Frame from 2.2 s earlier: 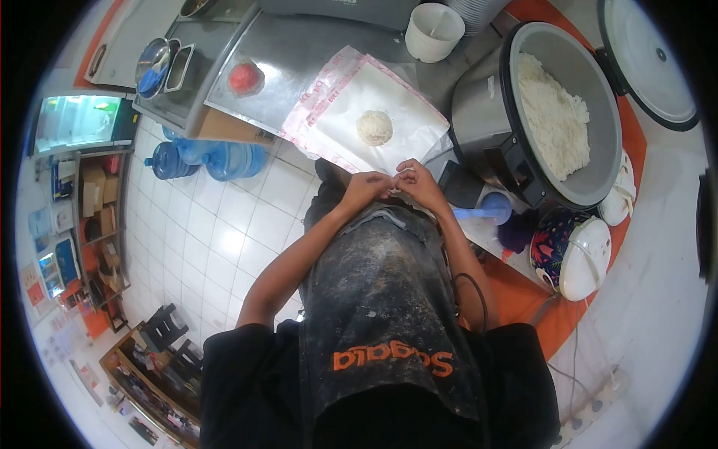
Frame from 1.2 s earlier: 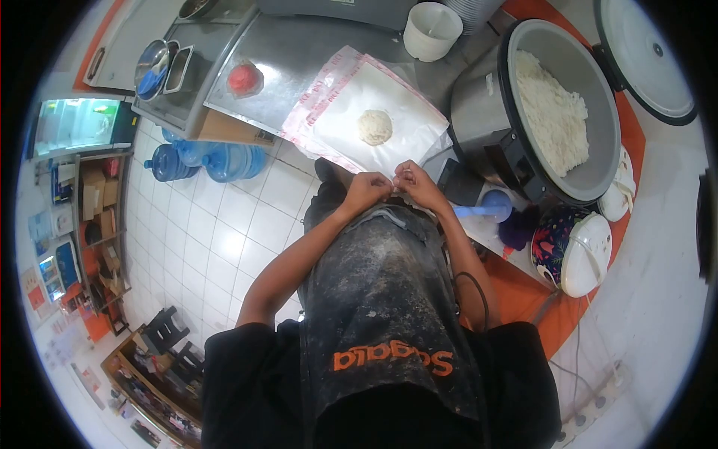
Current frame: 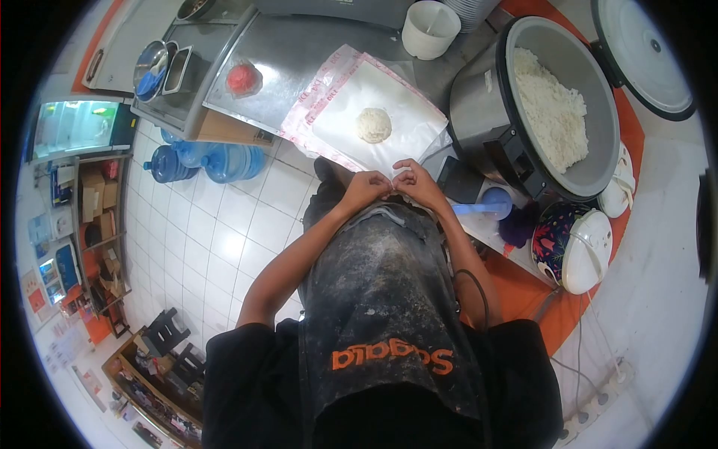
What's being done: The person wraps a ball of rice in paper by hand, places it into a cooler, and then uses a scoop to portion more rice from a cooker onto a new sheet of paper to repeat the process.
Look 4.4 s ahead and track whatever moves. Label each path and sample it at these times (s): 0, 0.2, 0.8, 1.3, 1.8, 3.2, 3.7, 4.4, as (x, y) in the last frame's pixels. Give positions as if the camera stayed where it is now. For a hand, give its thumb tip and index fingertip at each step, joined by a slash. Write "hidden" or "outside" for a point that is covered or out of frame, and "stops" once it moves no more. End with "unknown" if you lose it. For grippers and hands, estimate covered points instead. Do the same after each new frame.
left hand: (389, 184)/(390, 184) (389, 184)/(389, 184) (388, 184)/(389, 184) (376, 185)/(374, 180) (364, 169)/(362, 159) (356, 183)/(354, 176) (389, 179)/(391, 167) (332, 124)/(334, 121)
right hand: (395, 183)/(395, 165) (395, 183)/(394, 164) (393, 180)/(397, 169) (412, 165)/(415, 154) (394, 191)/(401, 178) (397, 188)/(398, 184) (400, 179)/(403, 174) (385, 174)/(404, 160)

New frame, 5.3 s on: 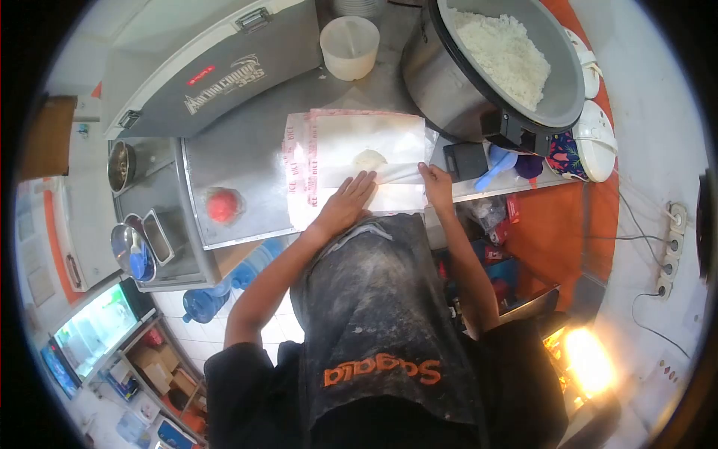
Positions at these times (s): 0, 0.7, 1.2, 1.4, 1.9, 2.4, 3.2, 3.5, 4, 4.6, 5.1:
white wrapping paper sheet: (371, 153) (371, 154) (370, 152) (370, 152) (375, 157) (377, 166) (375, 167) (374, 168) (382, 168) (376, 168) (375, 167)
right hand: (420, 162)/(424, 174) (417, 168)/(415, 171) (409, 134)/(424, 132) (403, 125)/(414, 116) (426, 159)/(425, 155) (424, 149)/(435, 139) (410, 145)/(409, 136) (423, 147)/(423, 144) (424, 155)/(425, 151) (379, 170)/(384, 159) (380, 166)/(382, 162)

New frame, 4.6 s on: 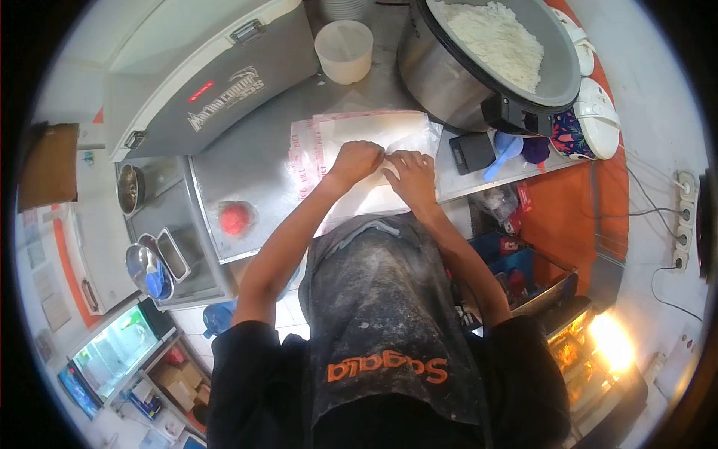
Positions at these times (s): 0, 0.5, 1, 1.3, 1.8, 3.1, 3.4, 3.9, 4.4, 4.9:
left hand: (381, 153)/(379, 151) (380, 156)/(379, 154) (379, 165)/(379, 162) (381, 171)/(379, 170) (383, 173)/(380, 173) (379, 172)/(378, 168) (359, 172)/(359, 167) (355, 182)/(361, 172) (361, 178)/(363, 171) (355, 181)/(360, 172)
right hand: (387, 168)/(391, 157) (388, 164)/(390, 160) (389, 162)/(395, 156) (421, 159)/(416, 151) (415, 154)/(412, 150) (402, 159)/(402, 157) (397, 181)/(397, 165) (402, 181)/(399, 166) (403, 179)/(400, 165) (407, 168)/(401, 165)

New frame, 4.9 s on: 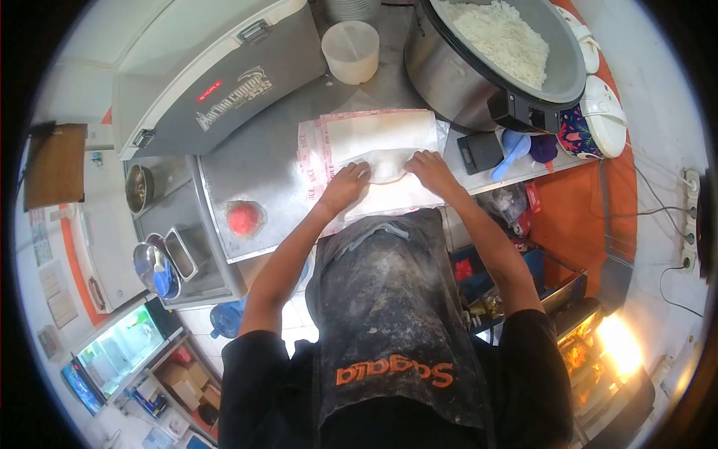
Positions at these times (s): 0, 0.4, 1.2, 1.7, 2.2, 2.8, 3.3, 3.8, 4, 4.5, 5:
white wrapping paper sheet: (387, 166) (386, 165) (387, 165) (386, 163) (387, 165) (398, 143) (378, 146) (242, 105) (166, 64) (226, 47) (234, 55)
ball of rice: (387, 167) (386, 166) (387, 166) (386, 163) (387, 165) (398, 143) (378, 146) (242, 105) (166, 64) (226, 47) (234, 55)
blue plastic rice scoop: (513, 152) (513, 152) (513, 152) (513, 152) (513, 152) (513, 152) (513, 152) (513, 152) (513, 152) (513, 152) (555, 113)
left hand: (363, 180)/(368, 171) (362, 182)/(366, 175) (362, 181)/(368, 172) (362, 176)/(367, 171) (365, 171)/(365, 170) (386, 163)/(384, 156) (351, 156)/(351, 149) (246, 138)/(225, 114) (190, 81)/(163, 66) (226, 37)/(225, 47) (225, 64)/(228, 51)
right hand: (415, 168)/(409, 164) (411, 168)/(408, 161) (417, 169)/(405, 162) (411, 164)/(410, 161) (407, 161)/(405, 154) (403, 133)/(393, 125) (359, 138)/(357, 134) (225, 77)/(233, 82) (159, 34)/(175, 31) (352, 89)/(349, 98) (514, 161)/(510, 162)

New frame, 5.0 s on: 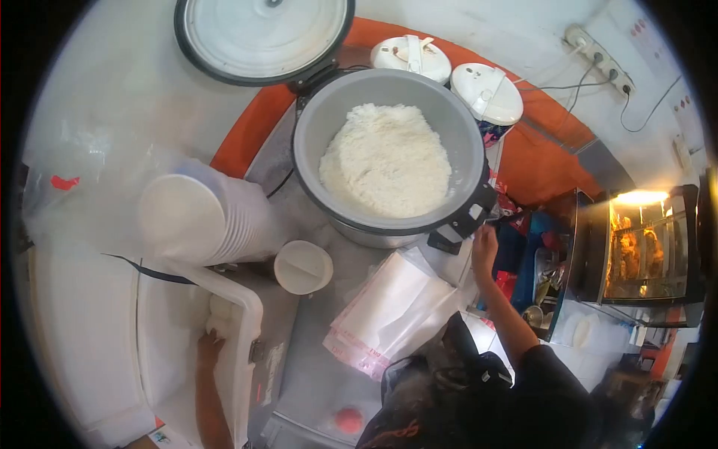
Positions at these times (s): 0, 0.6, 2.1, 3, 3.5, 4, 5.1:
blue plastic rice scoop: (477, 180) (482, 96) (416, 193) (395, 201) (387, 199) (404, 202) (407, 192)
left hand: (221, 339)/(211, 326) (378, 365)/(363, 353) (458, 239)/(402, 238) (460, 245)/(405, 238) unknown
right hand: (477, 225)/(475, 227) (497, 113)/(499, 83) (421, 181)/(405, 187) (398, 185)/(387, 190) (389, 184)/(377, 185) (407, 184)/(401, 195) (409, 171)/(409, 186)

